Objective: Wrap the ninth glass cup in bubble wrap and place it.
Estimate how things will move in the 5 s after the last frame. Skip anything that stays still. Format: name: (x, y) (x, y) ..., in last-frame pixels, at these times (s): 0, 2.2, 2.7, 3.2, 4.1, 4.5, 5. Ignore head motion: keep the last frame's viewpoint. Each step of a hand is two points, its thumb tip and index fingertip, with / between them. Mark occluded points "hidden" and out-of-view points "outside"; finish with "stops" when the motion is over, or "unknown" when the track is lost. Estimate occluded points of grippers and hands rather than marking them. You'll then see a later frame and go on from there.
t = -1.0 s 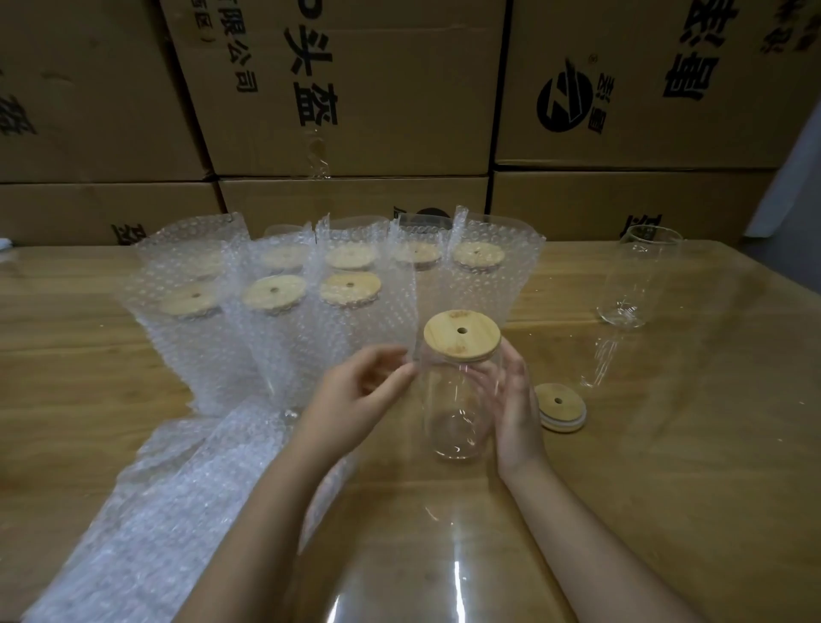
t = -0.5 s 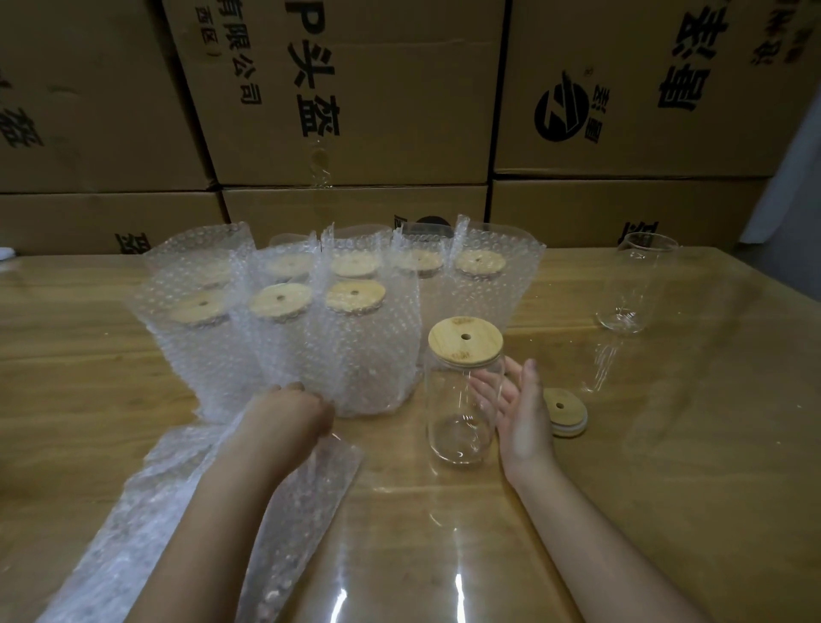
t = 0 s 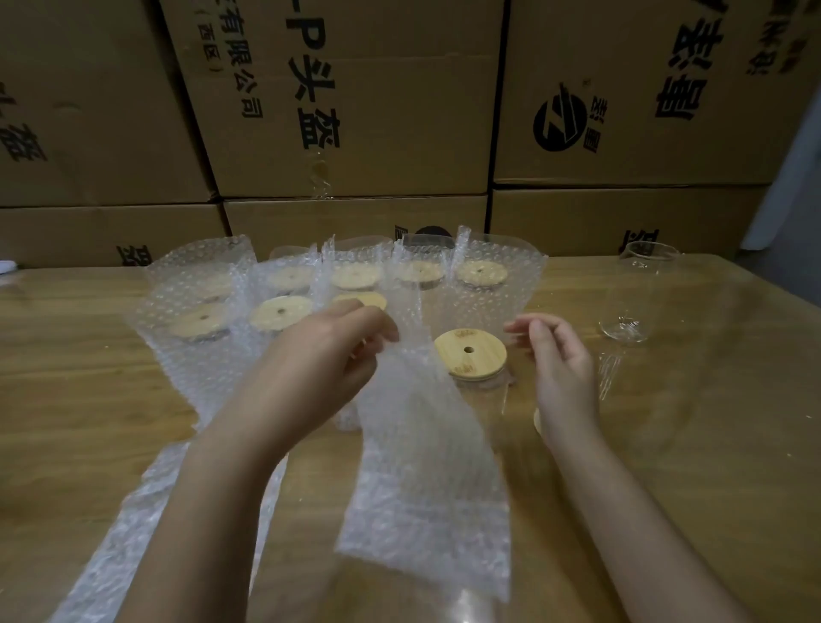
glass cup with wooden lid: (470, 398) (470, 398) (470, 398) (470, 398) (470, 398) (465, 403) (502, 346)
bubble wrap bag: (427, 462) (330, 348) (357, 381) (379, 408) (351, 385) (360, 356) (375, 343)
left hand: (372, 346)/(395, 342) (482, 388)/(509, 396) unknown

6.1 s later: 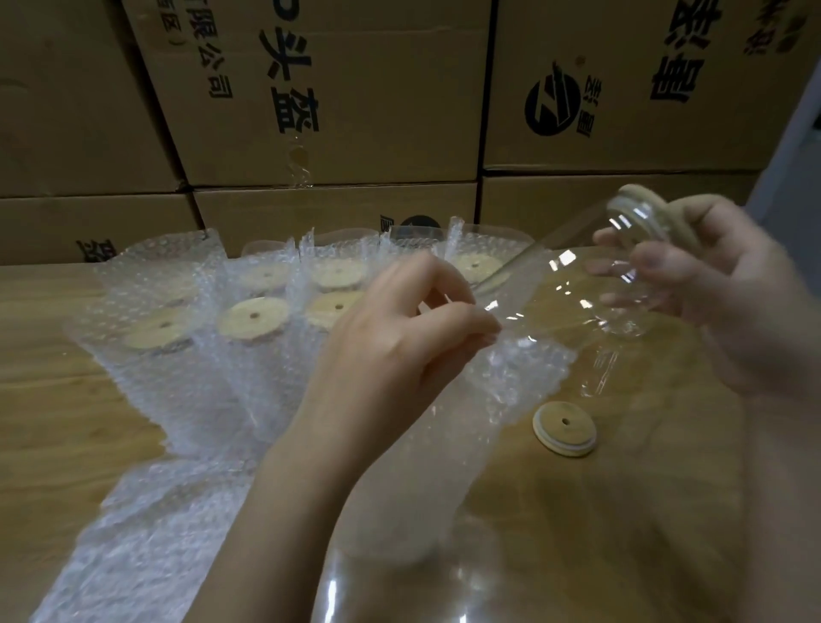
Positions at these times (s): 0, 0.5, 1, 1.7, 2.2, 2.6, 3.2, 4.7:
glass cup with wooden lid: (577, 276) (529, 292) (464, 365) (431, 417) (427, 413) (424, 394) (440, 406) (452, 396)
bubble wrap bag: (436, 443) (452, 407) (453, 404) (424, 431) (424, 418) (425, 390) (432, 399) (447, 393)
left hand: (479, 320)/(477, 317) (485, 325)/(461, 277) (443, 289)/(468, 285) (427, 334)/(431, 334) (358, 370)/(380, 349) (356, 327)/(352, 329) (392, 341)/(379, 340) (420, 459)/(398, 472)
right hand: (639, 257)/(641, 223) (561, 287)/(587, 240) (446, 360)/(480, 300) (459, 357)/(442, 345) (485, 369)/(490, 380) (495, 307)/(491, 312) (502, 327)/(493, 332) (455, 483)/(465, 373)

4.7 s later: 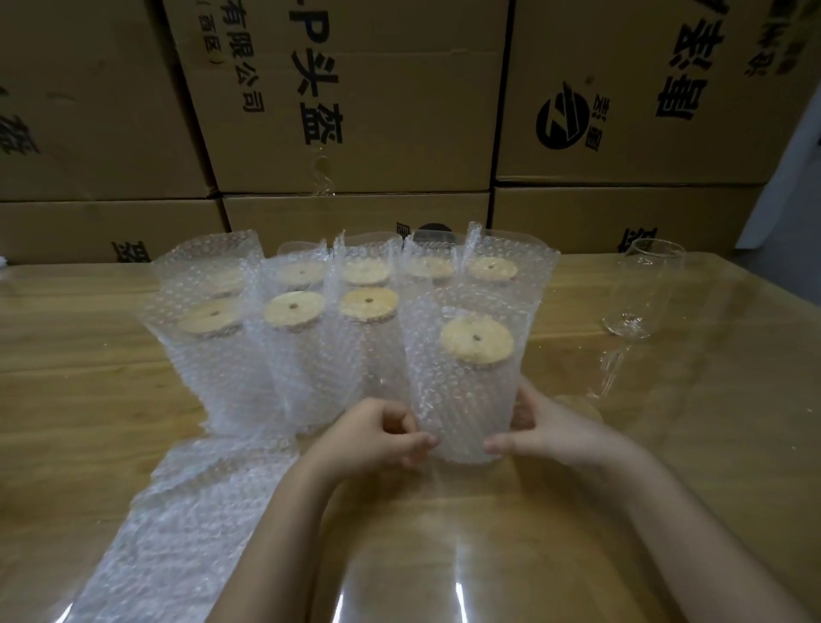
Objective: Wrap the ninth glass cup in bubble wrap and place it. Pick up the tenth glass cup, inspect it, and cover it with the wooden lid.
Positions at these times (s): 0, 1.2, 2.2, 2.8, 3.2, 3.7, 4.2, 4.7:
glass cup with wooden lid: (470, 385) (438, 348) (440, 344) (443, 346) stops
bubble wrap bag: (467, 379) (438, 345) (441, 340) (446, 342) stops
clear glass cup: (641, 289) (641, 289) (641, 289) (641, 289) (641, 289) (641, 289) (658, 295) (609, 359)
left hand: (440, 440)/(420, 452) (413, 419)/(413, 399) (386, 402)/(366, 419) (432, 431)/(415, 444) (441, 428)/(420, 444) (454, 433)/(434, 445) (454, 430)/(437, 444) (440, 416)/(432, 439)
right hand: (474, 459)/(481, 365) (421, 401)/(466, 347) (437, 398)/(469, 344) (439, 398)/(465, 352) (536, 403)/(528, 399) (649, 289)/(673, 234) (657, 299)/(660, 303) (663, 348)/(645, 367)

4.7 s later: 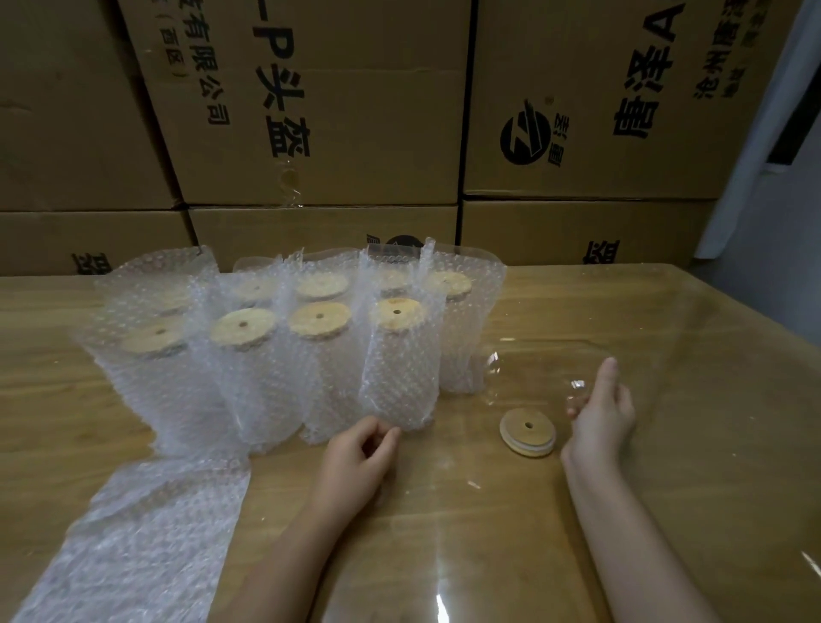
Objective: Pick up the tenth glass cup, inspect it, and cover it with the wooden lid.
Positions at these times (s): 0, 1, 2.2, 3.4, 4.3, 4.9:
clear glass cup: (549, 374) (427, 436) (415, 445) (404, 423) (428, 407) (422, 421)
left hand: (395, 431)/(386, 455) (370, 410)/(374, 402) (359, 418)/(368, 396) (320, 400)/(343, 384) (390, 421)/(350, 356) (359, 407)/(345, 361)
right hand: (610, 360)/(592, 380) (485, 406)/(476, 406) (473, 394)/(442, 373) (479, 404)/(443, 389) (496, 388)/(489, 364) (469, 416)/(479, 379)

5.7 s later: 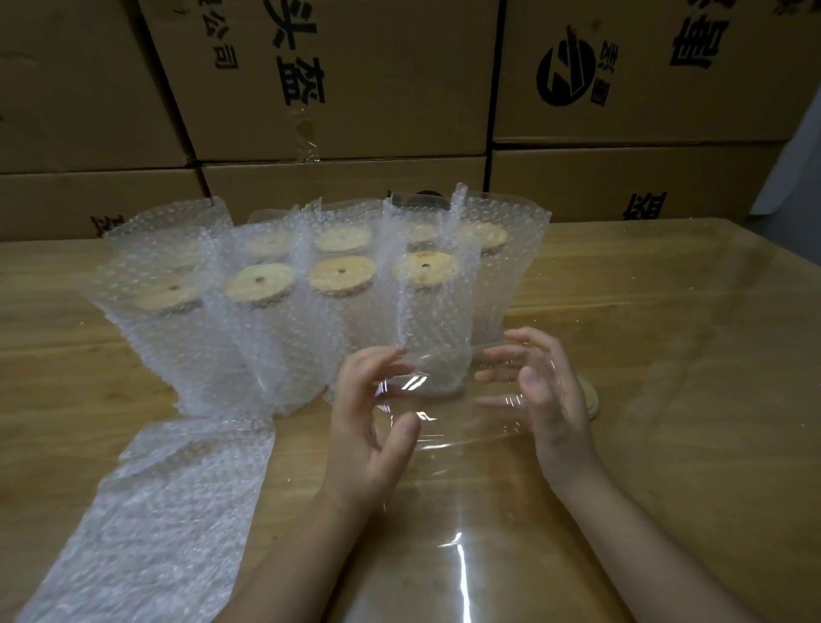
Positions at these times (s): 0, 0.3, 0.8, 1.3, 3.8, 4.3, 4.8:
clear glass cup: (455, 396) (482, 409) (484, 393) (485, 390) (481, 424) (467, 435) (448, 395)
round wooden lid: (586, 398) (586, 398) (586, 398) (586, 398) (586, 398) (586, 398) (561, 374)
left hand: (415, 397)/(408, 345) (478, 443)/(471, 381) (497, 442)/(475, 361) (479, 409)/(490, 344) (523, 473)/(486, 364) (491, 460)/(477, 371) (489, 439)/(432, 334)
right hand: (520, 365)/(506, 333) (582, 344)/(547, 322) (499, 380)/(553, 311) (495, 391)/(538, 323) unknown

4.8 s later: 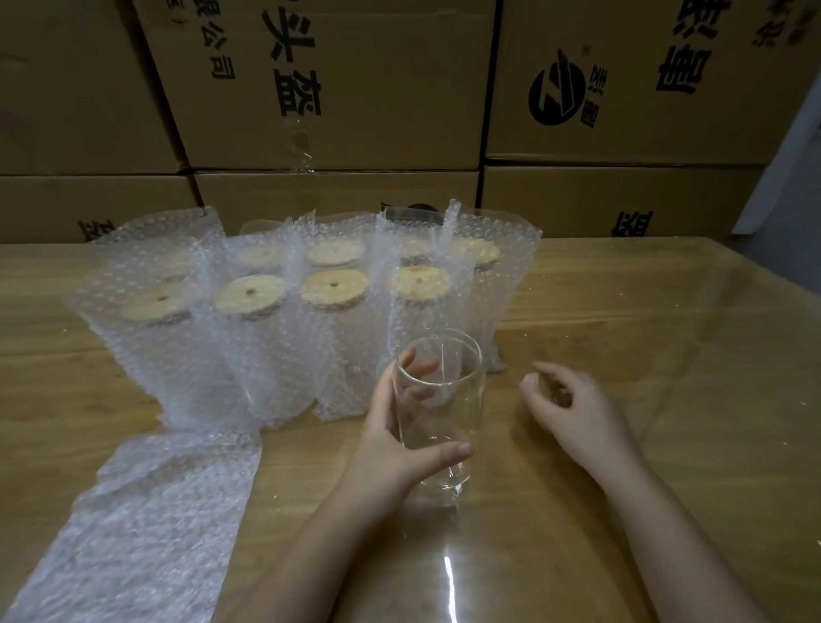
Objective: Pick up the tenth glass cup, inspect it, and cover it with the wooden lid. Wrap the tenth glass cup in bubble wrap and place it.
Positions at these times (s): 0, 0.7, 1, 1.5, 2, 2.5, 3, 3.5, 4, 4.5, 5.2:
clear glass cup: (439, 411) (447, 410) (445, 411) (446, 410) (442, 412) (443, 412) (443, 417) (443, 417) (444, 411) (442, 415) (438, 428)
round wooden lid: (552, 393) hidden (439, 340) (442, 346) (446, 357) (459, 354) (456, 358) (450, 359) (447, 349) stops
bubble wrap bag: (151, 529) (151, 529) (151, 529) (151, 529) (151, 529) (151, 529) (151, 529) (151, 529) (151, 529) (102, 561) (308, 416)
left hand: (480, 457)/(424, 349) (481, 464)/(439, 378) (488, 460)/(436, 379) (487, 464)/(436, 380) (479, 390)/(431, 310) (479, 374)/(462, 319) (495, 371)/(470, 330) (492, 373)/(461, 317) (459, 430)/(413, 371) (258, 445)/(232, 455) (335, 329)/(359, 344)
right hand: (518, 384)/(525, 362) (525, 318)/(535, 287) (457, 352)/(480, 313) (454, 366)/(466, 342) (414, 432)/(448, 356) (420, 457)/(434, 380) (410, 451)/(432, 375) (415, 454)/(433, 372) (431, 464)/(437, 388) (460, 433)/(435, 384) (447, 347)/(407, 255)

